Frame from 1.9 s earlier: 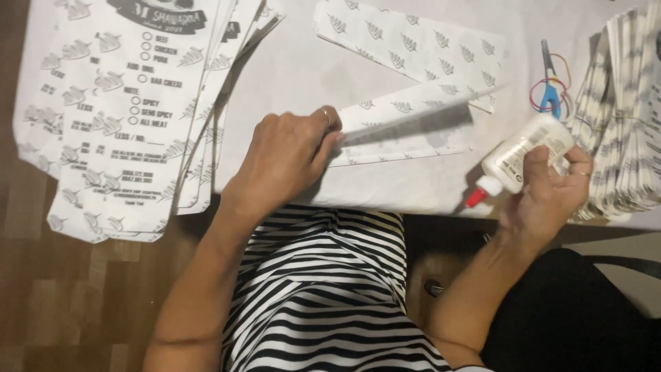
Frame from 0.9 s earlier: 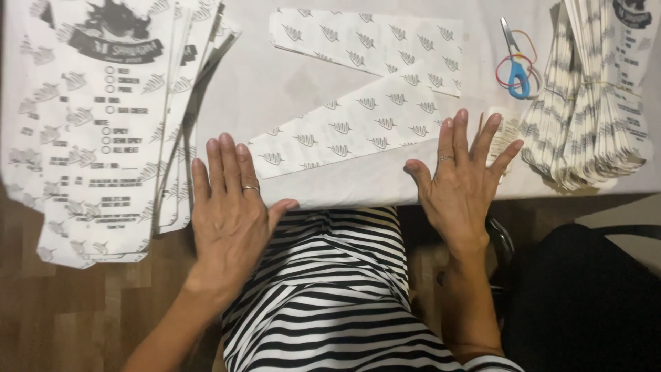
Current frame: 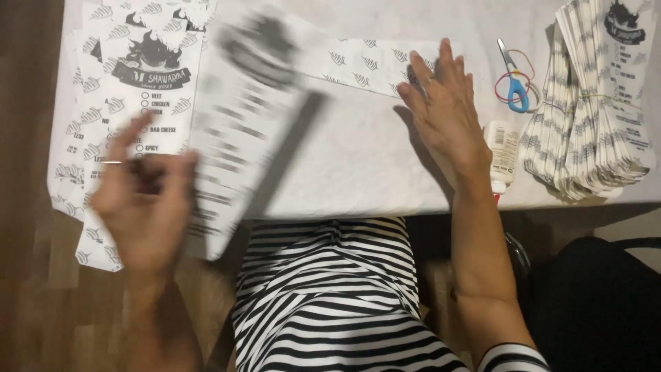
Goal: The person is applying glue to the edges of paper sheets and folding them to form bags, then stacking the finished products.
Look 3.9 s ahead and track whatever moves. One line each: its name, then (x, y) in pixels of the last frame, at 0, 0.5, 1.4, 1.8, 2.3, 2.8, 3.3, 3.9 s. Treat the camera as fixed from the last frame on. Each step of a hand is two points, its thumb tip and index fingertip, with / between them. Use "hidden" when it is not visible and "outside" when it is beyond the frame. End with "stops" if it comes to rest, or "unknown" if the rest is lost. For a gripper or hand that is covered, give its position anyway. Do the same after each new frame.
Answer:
white glue bottle with red tip: (502, 155) (502, 155) (519, 150) (430, 142) (525, 139) (470, 137) (362, 141) (375, 135)
leaf-print paper bag: (246, 129) (139, 144) stops
leaf-print paper bag: (372, 67) (353, 109) (355, 122) (364, 121) (367, 120) (358, 118) (359, 105) (361, 107)
left hand: (189, 151)/(147, 115) (227, 146)/(220, 126) (312, 147)/(310, 151) (306, 131)/(303, 131) (307, 125)/(301, 128) (302, 117)/(303, 126) (302, 112)/(295, 126) (304, 117)/(305, 130)
right hand: (401, 84)/(416, 52) (386, 133)/(388, 91) (517, 155)/(543, 134) (411, 151)/(442, 136) (519, 132)/(549, 124) (462, 136)/(488, 124) (356, 147)/(377, 136) (393, 134)/(399, 131)

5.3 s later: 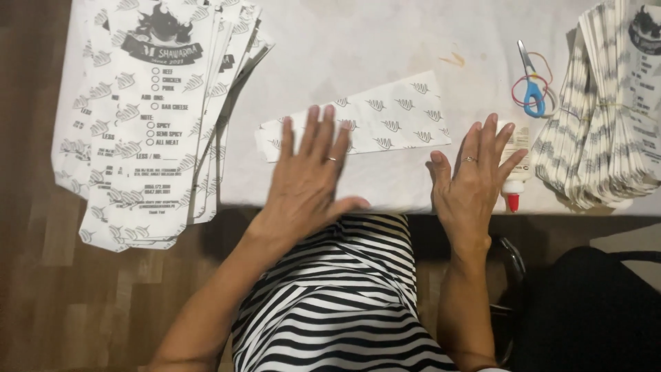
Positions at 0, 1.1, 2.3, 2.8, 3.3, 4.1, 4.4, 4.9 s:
leaf-print paper bag: (356, 120) (165, 104) (182, 91) (191, 95) hidden hidden hidden hidden
stack of printed paper bags: (147, 126) (171, 109) (177, 77) (185, 82) (47, 25) (172, 38) (186, 54) (208, 63)
leaf-print paper bag: hidden hidden hidden hidden hidden hidden (279, 13) (397, 26)
left hand: (374, 203)/(349, 121) (116, 92)/(91, 87) (183, 85)/(138, 78) (176, 88)/(132, 59) outside (213, 38)/outside (315, 75)/(267, 19) (385, 82)/(370, 59)
right hand: (435, 153)/(476, 122) (338, 161)/(340, 132) (207, 116)/(231, 69) (216, 118)/(235, 71) (407, 113)/(407, 84) (417, 130)/(422, 100) (417, 131)/(423, 101) (378, 141)/(378, 114)

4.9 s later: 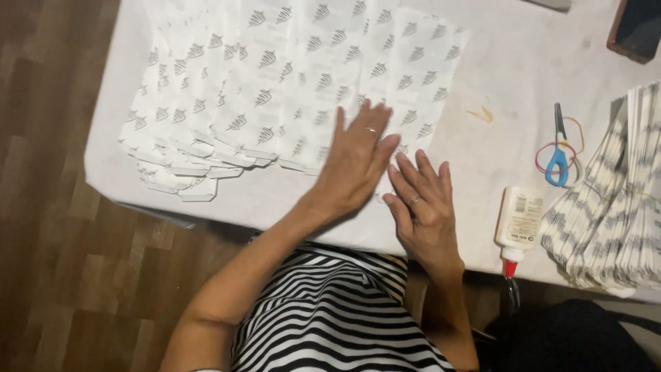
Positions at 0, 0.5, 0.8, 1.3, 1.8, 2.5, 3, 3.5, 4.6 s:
leaf-print paper bag: (421, 93) (447, 105) (449, 111) (453, 112) (455, 112) (525, 119) (528, 130) (528, 130) (545, 132)
leaf-print paper bag: (374, 77) (386, 101) (386, 101) (386, 101) (386, 101) (452, 109) (463, 112) (461, 117) (481, 116)
left hand: (400, 143)/(391, 111) (411, 217)/(414, 199) (413, 215)/(416, 202) (421, 207)/(417, 202) (411, 199)/(418, 200) (424, 200)/(429, 180) (425, 218)/(425, 202) (429, 209)/(424, 203) (440, 207)/(454, 191)
right hand: (384, 193)/(389, 168) (413, 215)/(418, 199) (422, 216)/(427, 207) (424, 205)/(431, 207) (438, 206)/(436, 204) (469, 214)/(475, 193) (433, 219)/(437, 207) (435, 209)/(440, 212) (495, 221)/(506, 203)

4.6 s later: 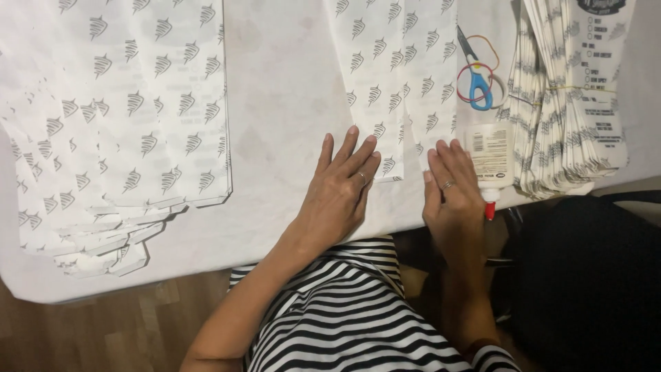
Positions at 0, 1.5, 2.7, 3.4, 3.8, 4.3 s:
leaf-print paper bag: (372, 72) (387, 66) (393, 78) stops
leaf-print paper bag: (191, 93) (245, 89) (299, 89) (303, 91) (302, 89) (341, 83)
left hand: (371, 177)/(379, 156) (258, 164)/(257, 127) (318, 182)/(312, 178) (311, 180)/(312, 175) (306, 182)/(319, 163) (350, 183)/(360, 162)
right hand: (428, 170)/(432, 149) (389, 173)/(395, 150) (325, 184)/(331, 183) (322, 180)/(328, 177) (343, 175)/(332, 169) (397, 173)/(399, 149)

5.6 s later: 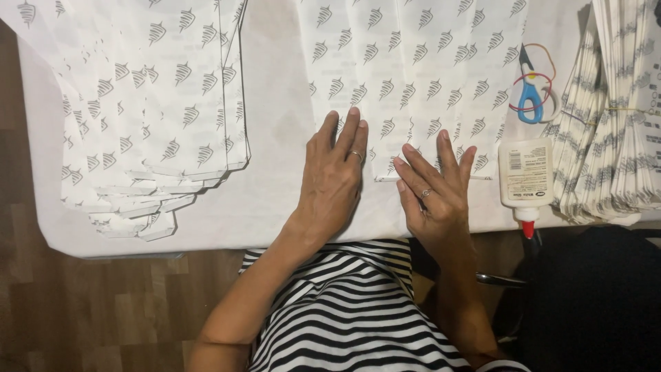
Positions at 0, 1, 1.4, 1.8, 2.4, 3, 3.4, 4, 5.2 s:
stack of printed paper bags: (150, 105) (150, 105) (150, 105) (150, 105) (135, 117) (142, 116) (142, 116) (142, 116) (121, 119)
leaf-print paper bag: hidden hidden hidden hidden (200, 75) (285, 78) stops
left hand: (353, 155)/(363, 123) (344, 186)/(342, 173) (341, 177)/(339, 170) (342, 173)/(340, 166) (210, 155)/(209, 113) (297, 165)/(304, 130) (295, 189)/(290, 175) (292, 180)/(286, 175) (203, 120)/(179, 74)
right hand: (398, 179)/(395, 158) (349, 183)/(353, 177) (349, 179)/(354, 177) (347, 175)/(354, 174) (353, 177)/(351, 170) (352, 177)/(350, 170) (302, 192)/(303, 182) (298, 184)/(305, 180) (308, 177)/(305, 181)

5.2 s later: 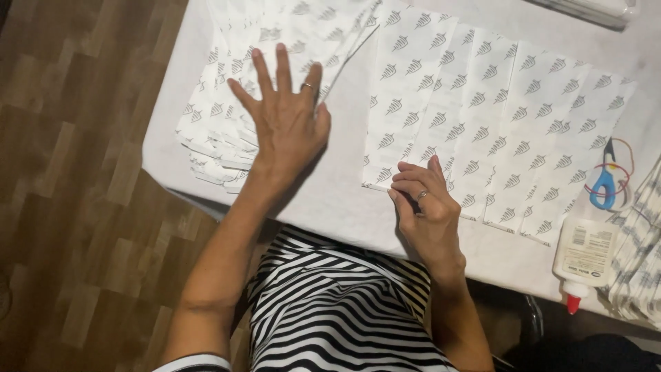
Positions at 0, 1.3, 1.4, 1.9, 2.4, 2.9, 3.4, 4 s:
stack of printed paper bags: (263, 83) (249, 84) stops
leaf-print paper bag: (315, 57) (366, 74) (365, 76) (359, 81) (360, 87) (358, 90) (357, 88) (356, 84)
left hand: (318, 107)/(316, 63) (334, 154)/(360, 120) (351, 149)/(363, 119) (371, 151)/(363, 114) (359, 162)/(356, 125) (334, 182)/(335, 170) (338, 172)/(335, 168) (324, 161)/(334, 161)
right hand: (395, 187)/(393, 189) (389, 186)/(388, 177) (389, 187)/(384, 181) (390, 189)/(383, 181) (390, 187)/(384, 179) (339, 184)/(347, 178) (342, 177)/(350, 178) (348, 174)/(352, 173)

